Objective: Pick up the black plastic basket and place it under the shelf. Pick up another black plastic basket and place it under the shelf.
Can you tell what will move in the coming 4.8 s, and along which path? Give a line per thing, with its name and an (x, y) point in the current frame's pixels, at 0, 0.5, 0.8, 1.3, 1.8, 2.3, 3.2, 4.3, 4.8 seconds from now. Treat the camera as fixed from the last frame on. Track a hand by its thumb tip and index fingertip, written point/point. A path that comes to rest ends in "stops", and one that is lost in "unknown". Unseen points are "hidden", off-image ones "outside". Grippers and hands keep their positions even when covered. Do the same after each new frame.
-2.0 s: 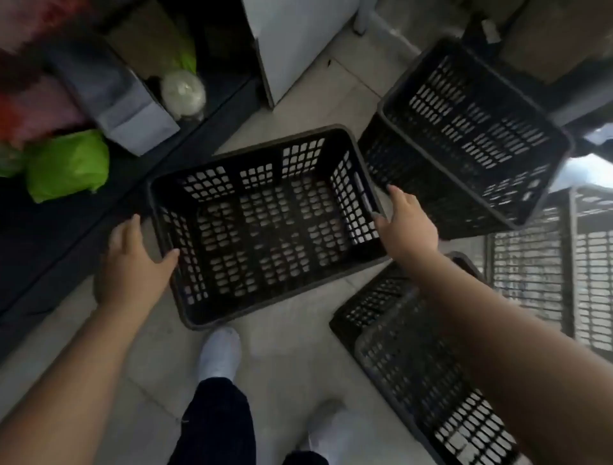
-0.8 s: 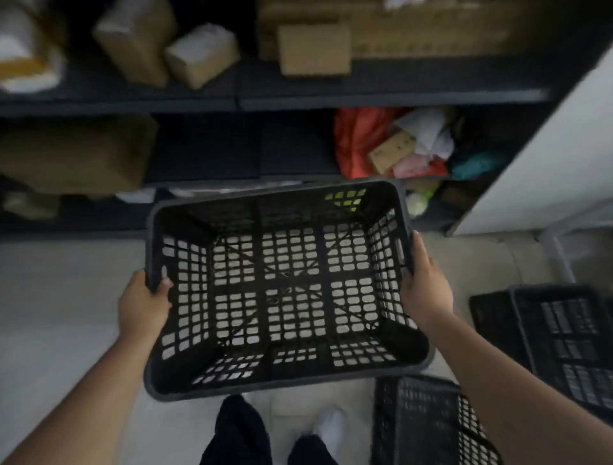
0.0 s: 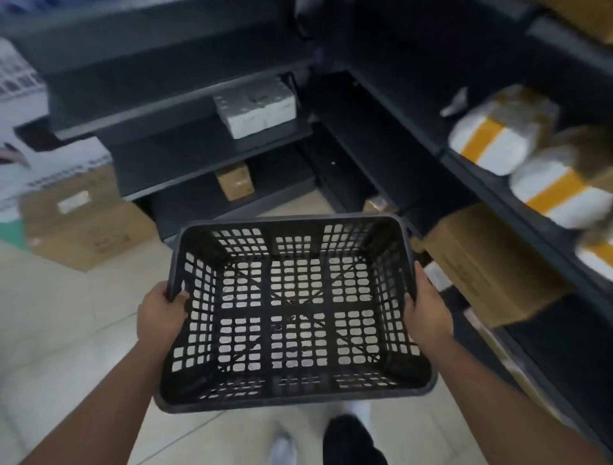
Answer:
black plastic basket: (295, 313) (265, 227) (261, 233) (255, 235) (259, 248) stops
left hand: (183, 292)/(183, 288) (202, 234)/(198, 234) (212, 244)/(208, 244) (216, 250)/(204, 249) (242, 166)/(230, 153) (528, 299)/(569, 256) unknown
right hand: (407, 293)/(416, 260) (321, 205)/(322, 187) (303, 213)/(301, 199) (294, 216)/(293, 204) (305, 166)/(320, 155) outside unknown

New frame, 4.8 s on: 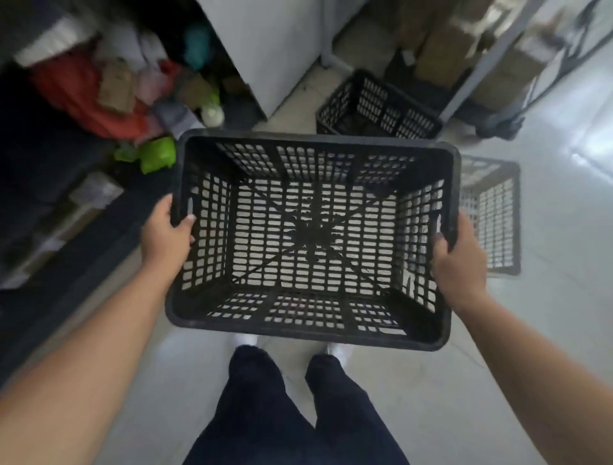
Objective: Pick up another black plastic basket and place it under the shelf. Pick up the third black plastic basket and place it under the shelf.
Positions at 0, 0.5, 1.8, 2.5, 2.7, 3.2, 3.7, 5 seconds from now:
black plastic basket: (312, 238) outside outside outside outside outside stops
left hand: (188, 215)/(180, 194) outside outside outside outside outside outside (211, 109)/(204, 54)
right hand: (439, 236)/(445, 216) outside outside outside outside outside outside (354, 229)/(418, 210)

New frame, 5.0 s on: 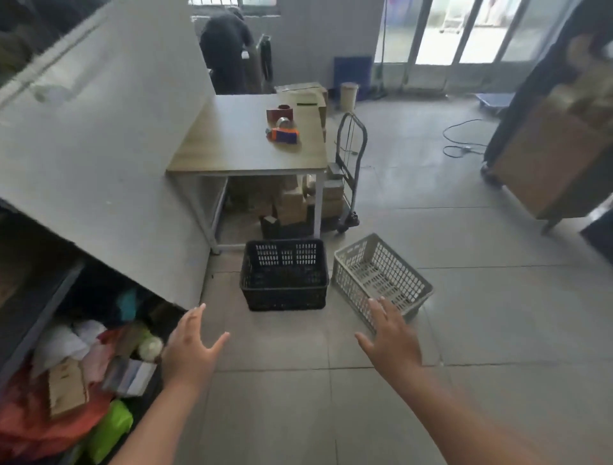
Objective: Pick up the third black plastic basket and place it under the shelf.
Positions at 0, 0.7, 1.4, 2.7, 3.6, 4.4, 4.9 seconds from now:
black plastic basket: (284, 274) (284, 274) (283, 272) outside hidden hidden hidden
left hand: (227, 335)/(202, 309) (258, 258)/(245, 250) (245, 266)/(243, 255) unknown
right hand: (357, 331)/(373, 299) (325, 250)/(333, 242) (322, 262)/(325, 250) outside unknown

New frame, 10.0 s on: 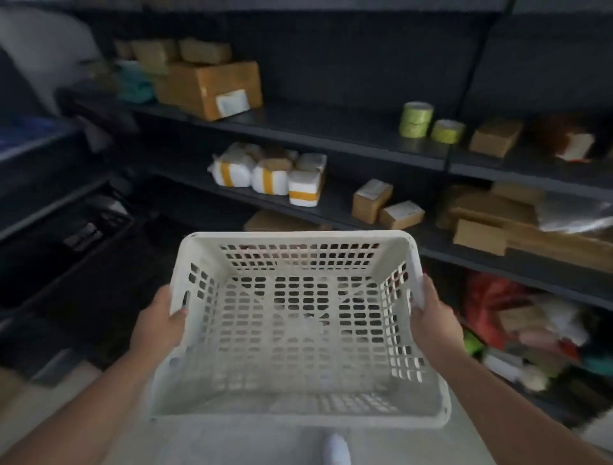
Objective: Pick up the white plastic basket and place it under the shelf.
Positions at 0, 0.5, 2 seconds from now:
white plastic basket: (301, 326) (111, 272) (31, 216)
left hand: (184, 306)/(181, 297) outside outside
right hand: (418, 301)/(428, 272) (180, 203)/(178, 189) (72, 153)/(67, 143)

